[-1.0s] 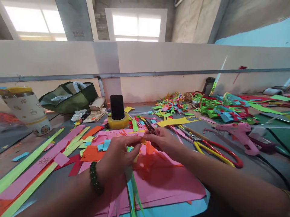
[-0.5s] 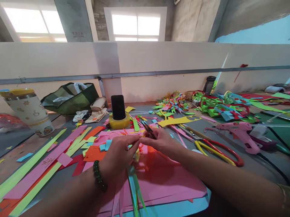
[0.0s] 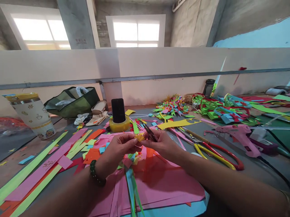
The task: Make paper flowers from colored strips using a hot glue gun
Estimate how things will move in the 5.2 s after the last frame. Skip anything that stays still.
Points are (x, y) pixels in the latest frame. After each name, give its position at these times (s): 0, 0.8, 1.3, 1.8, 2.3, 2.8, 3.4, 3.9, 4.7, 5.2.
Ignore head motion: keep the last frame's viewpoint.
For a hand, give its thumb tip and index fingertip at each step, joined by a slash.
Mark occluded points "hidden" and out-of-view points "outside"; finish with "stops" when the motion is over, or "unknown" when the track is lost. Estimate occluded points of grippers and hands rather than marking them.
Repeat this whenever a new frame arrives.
small dark thread snips: (150, 133) (159, 130) hidden hidden hidden hidden hidden hidden hidden hidden
yellow serrated paper circle: (140, 137) (141, 139) (141, 140) (141, 141) (142, 142) (138, 140) (137, 139) (138, 141) (140, 143) (139, 148)
left hand: (141, 139)/(142, 142) (141, 141)/(140, 143) (144, 142)/(141, 142) (143, 140)/(144, 141) (143, 143)/(141, 141) (139, 134)/(142, 140) (141, 141)/(139, 140) (143, 137)/(140, 137) stops
right hand: (140, 141)/(145, 141) (159, 135)/(163, 138) (143, 140)/(142, 132) (141, 144)/(141, 132) (143, 137)/(143, 131) (142, 137)/(140, 130) (139, 141)/(138, 134) (148, 131)/(148, 133) (146, 136)/(144, 130) (143, 144)/(136, 138)

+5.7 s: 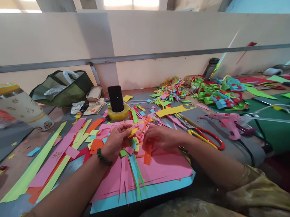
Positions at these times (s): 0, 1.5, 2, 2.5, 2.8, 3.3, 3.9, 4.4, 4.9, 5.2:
yellow serrated paper circle: (134, 131) (134, 135) (134, 135) (134, 135) (134, 136) (136, 136) (139, 133) (131, 124) (154, 150) (154, 150)
orange paper strip: (148, 153) (160, 127) stops
left hand: (135, 129)/(131, 126) (137, 131)/(134, 128) (138, 131)/(135, 129) (137, 131)/(135, 129) (138, 132)/(135, 129) (140, 132)/(135, 128) (141, 132)/(137, 128) (132, 125)/(128, 120) (147, 144)/(150, 135) (143, 140)/(147, 135)
right hand: (156, 140)/(148, 146) (164, 155)/(162, 156) (166, 151)/(163, 148) (161, 131)/(154, 132) (166, 173)/(150, 183) (157, 153)/(151, 154) (141, 127)/(143, 125) (153, 120)/(148, 119) (154, 136)/(150, 138) (151, 125)/(149, 125)

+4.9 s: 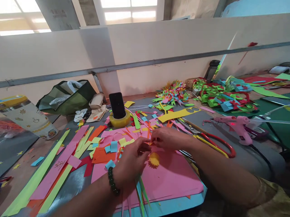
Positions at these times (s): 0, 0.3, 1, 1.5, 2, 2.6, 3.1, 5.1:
yellow serrated paper circle: (155, 160) (155, 160) (155, 160) (155, 160) (155, 160) (158, 147) (156, 152) (156, 152)
left hand: (149, 153)/(153, 143) (145, 149)/(149, 142) (147, 139)/(148, 140) (149, 141)/(146, 143) (142, 146)/(145, 147) (118, 124)/(118, 123) (87, 110)/(88, 110) (93, 119)/(95, 122)
right hand: (157, 143)/(153, 146) (153, 131)/(151, 132) (144, 143)/(147, 142) (145, 137)/(146, 133) (160, 158)/(153, 157) (156, 140)/(152, 136) (162, 111)/(159, 112) (136, 114)/(137, 113)

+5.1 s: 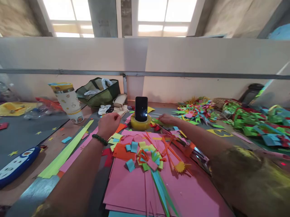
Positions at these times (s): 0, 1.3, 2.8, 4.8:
left hand: (120, 117)/(119, 120) (116, 127)/(112, 129) (160, 141)/(154, 140) (159, 140)/(156, 141)

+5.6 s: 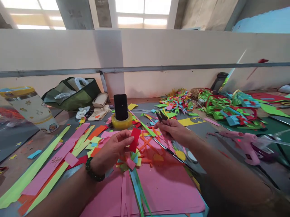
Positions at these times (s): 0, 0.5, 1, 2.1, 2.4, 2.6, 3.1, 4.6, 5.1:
small dark thread snips: (161, 120) (224, 87) (212, 98) (150, 134) (150, 134) (149, 134) (149, 137) stops
short red paper strip: (135, 139) (152, 138) (145, 116) (142, 140) (142, 140) (143, 141) (146, 150) (142, 139) (143, 139)
left hand: (136, 138)/(132, 140) (155, 136)/(149, 136) (150, 115)/(145, 115) (145, 139)/(139, 127) (145, 139)/(139, 128) (146, 141)/(139, 128) (153, 149)/(148, 134) (144, 136)/(141, 138) (145, 137)/(143, 139)
right hand: (157, 123)/(156, 130) (210, 93)/(200, 101) (197, 101)/(185, 103) (146, 135)/(147, 144) (147, 135)/(148, 145) (146, 136)/(146, 144) (149, 132)/(148, 142) (149, 134)/(153, 144) (148, 135)/(153, 145)

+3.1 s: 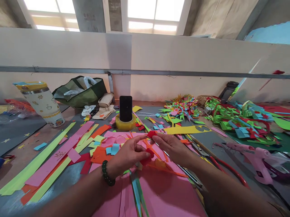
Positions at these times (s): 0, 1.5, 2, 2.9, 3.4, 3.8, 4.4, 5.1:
short red paper strip: (148, 154) (145, 142) (146, 142) (144, 143) (144, 144) (143, 143) (145, 144) (145, 144)
left hand: (156, 154)/(151, 138) (147, 140)/(144, 142) (148, 141)/(145, 142) (148, 141)/(145, 143) (149, 143)/(144, 145) (148, 143)/(143, 144) (148, 142)/(145, 147) (150, 143)/(146, 147)
right hand: (152, 136)/(151, 146) (153, 138)/(156, 149) (151, 139)/(155, 149) (151, 140)/(152, 150) (150, 140)/(153, 151) stops

